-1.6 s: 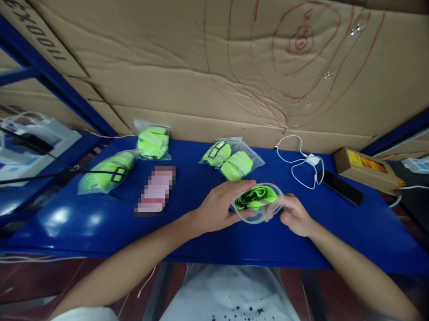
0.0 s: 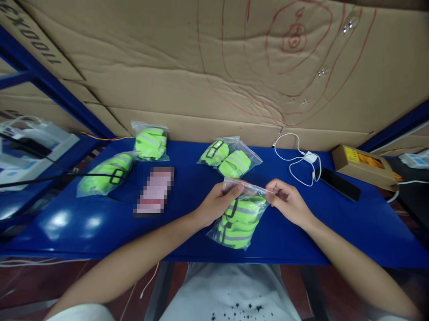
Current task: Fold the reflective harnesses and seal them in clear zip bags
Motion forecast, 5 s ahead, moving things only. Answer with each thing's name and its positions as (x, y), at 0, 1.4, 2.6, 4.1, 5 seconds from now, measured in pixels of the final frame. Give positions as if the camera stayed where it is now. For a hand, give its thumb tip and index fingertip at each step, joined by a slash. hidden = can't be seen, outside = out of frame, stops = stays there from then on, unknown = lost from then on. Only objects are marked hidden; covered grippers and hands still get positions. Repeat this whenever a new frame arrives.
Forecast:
zip bag with folded reflective harness: (240, 216) (244, 235) (247, 248) (264, 214) (263, 172)
left hand: (247, 186)/(251, 188) (259, 211)/(259, 194) (264, 237)/(266, 212) (239, 183)/(242, 176) (235, 185)/(239, 171)
right hand: (264, 193)/(267, 197) (256, 208)/(263, 210) (251, 213)/(256, 212) (272, 184)/(271, 184) (278, 170)/(279, 162)

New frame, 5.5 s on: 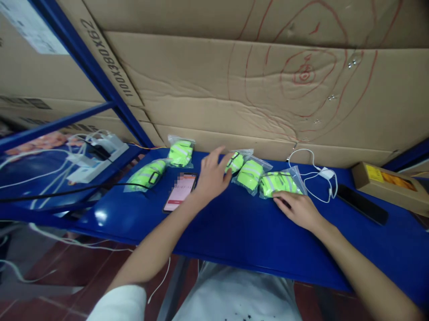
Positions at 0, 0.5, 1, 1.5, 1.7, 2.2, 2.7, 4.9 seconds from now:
zip bag with folded reflective harness: (280, 184) (280, 173) stops
clear zip bag: (145, 176) (158, 165) (249, 177) (253, 192) (251, 198) (247, 195) (251, 184) (335, 166)
neon reflective harness: (146, 176) (188, 174) (244, 172) (249, 187) (248, 194) (243, 192) (254, 181) (250, 160)
left hand: (228, 169)/(231, 154) (168, 157)/(158, 152) (234, 189)/(251, 183) (248, 209)/(259, 202) (262, 220)/(256, 206) (252, 210)/(251, 214) (232, 178)/(227, 185) (192, 162)/(184, 153)
right hand: (277, 200)/(272, 198) (291, 186)/(289, 186) (279, 186)/(272, 192) (264, 203)/(264, 202) (263, 206)/(262, 207) (261, 211)/(264, 215) (273, 189)/(267, 192) (346, 137)/(343, 136)

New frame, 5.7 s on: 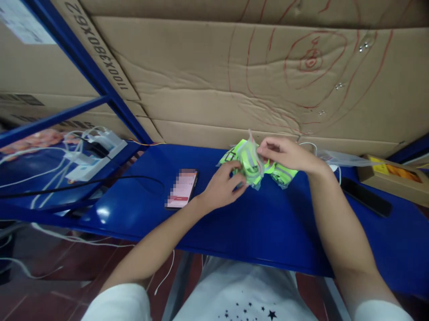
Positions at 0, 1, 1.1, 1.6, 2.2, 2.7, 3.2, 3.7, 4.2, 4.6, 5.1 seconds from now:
clear zip bag: (250, 160) (257, 184) (255, 184) (255, 194) (261, 194) (262, 195) (263, 192) (262, 194) (257, 193) (258, 199) (251, 184)
neon reflective harness: (250, 164) (257, 184) (255, 184) (258, 199) (265, 198) (267, 199) (265, 197) (265, 199) (259, 198) (260, 203) (252, 183)
left hand: (245, 185)/(243, 183) (259, 193)/(254, 196) (258, 191)/(254, 196) (256, 193)/(252, 194) (255, 196)/(255, 199) (255, 195)/(257, 198) (257, 193)/(256, 196) (256, 191)/(255, 201) (249, 186)/(245, 197) (248, 190)/(245, 199) (238, 182)/(230, 192)
right hand: (257, 152)/(261, 158) (259, 163)/(265, 167) (258, 166)/(262, 170) (248, 188)/(250, 192) (249, 193)/(254, 193) (253, 198)/(254, 190) (256, 191)/(257, 190) (259, 191)/(261, 193) (252, 188)/(256, 187) (249, 193)/(258, 195) (262, 161)/(268, 170)

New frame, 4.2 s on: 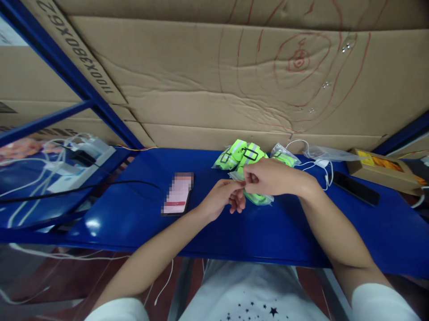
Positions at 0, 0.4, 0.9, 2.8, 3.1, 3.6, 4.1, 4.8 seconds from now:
clear zip bag: (255, 192) (256, 197) (248, 183) hidden hidden (308, 159) stops
neon reflective harness: (256, 196) (258, 202) (249, 183) (320, 193) stops
clear zip bag: hidden hidden hidden (249, 176) (249, 176) (247, 176) (245, 181) (260, 198)
neon reflective harness: hidden hidden hidden (249, 176) (249, 176) (247, 176) (243, 181) (255, 195)
left hand: (246, 186)/(243, 197) (245, 189)/(243, 199) (235, 182)/(227, 193) (246, 193)/(251, 180) (245, 190)/(248, 173) (241, 181)/(245, 180) (223, 164)/(226, 167) (251, 194)/(246, 199)
right hand: (249, 187)/(253, 186) (247, 192)/(255, 194) (257, 160)/(264, 169) unknown

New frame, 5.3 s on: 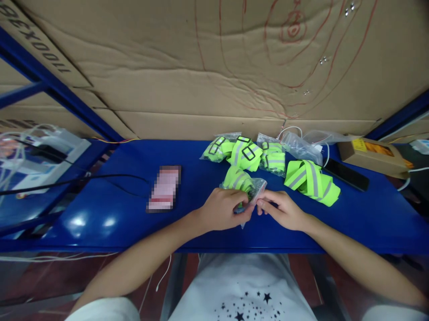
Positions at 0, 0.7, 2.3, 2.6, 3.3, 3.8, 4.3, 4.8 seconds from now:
clear zip bag: (245, 190) (245, 199) hidden (319, 129) (331, 126) hidden hidden hidden
neon reflective harness: (239, 183) (245, 199) (279, 163) stops
bunch of empty clear zip bags: hidden hidden hidden hidden (322, 133) (298, 131) (276, 164) (248, 205)
left hand: (252, 207)/(243, 209) (237, 191)/(233, 208) (258, 214)/(261, 216) (259, 218)/(261, 221) (259, 221)/(260, 223) (259, 223)/(260, 224) (237, 199)/(222, 148) (261, 245)/(271, 214)
right hand: (258, 204)/(252, 206) (268, 196)/(265, 208) unknown

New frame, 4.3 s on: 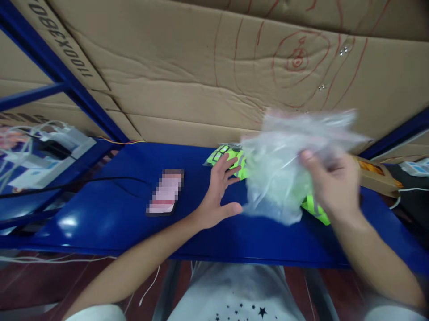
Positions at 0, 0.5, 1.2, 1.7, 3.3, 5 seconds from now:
zip bag with folded reflective harness: (271, 155) (271, 155) (271, 155) (271, 155) (271, 155) (296, 127)
bunch of empty clear zip bags: (277, 173) (248, 212) (250, 215) (267, 187) (134, 143) hidden
left hand: (242, 206)/(229, 157) (261, 254)/(271, 223) (260, 232)/(269, 204) (241, 196)/(223, 157) (142, 147)/(142, 146) unknown

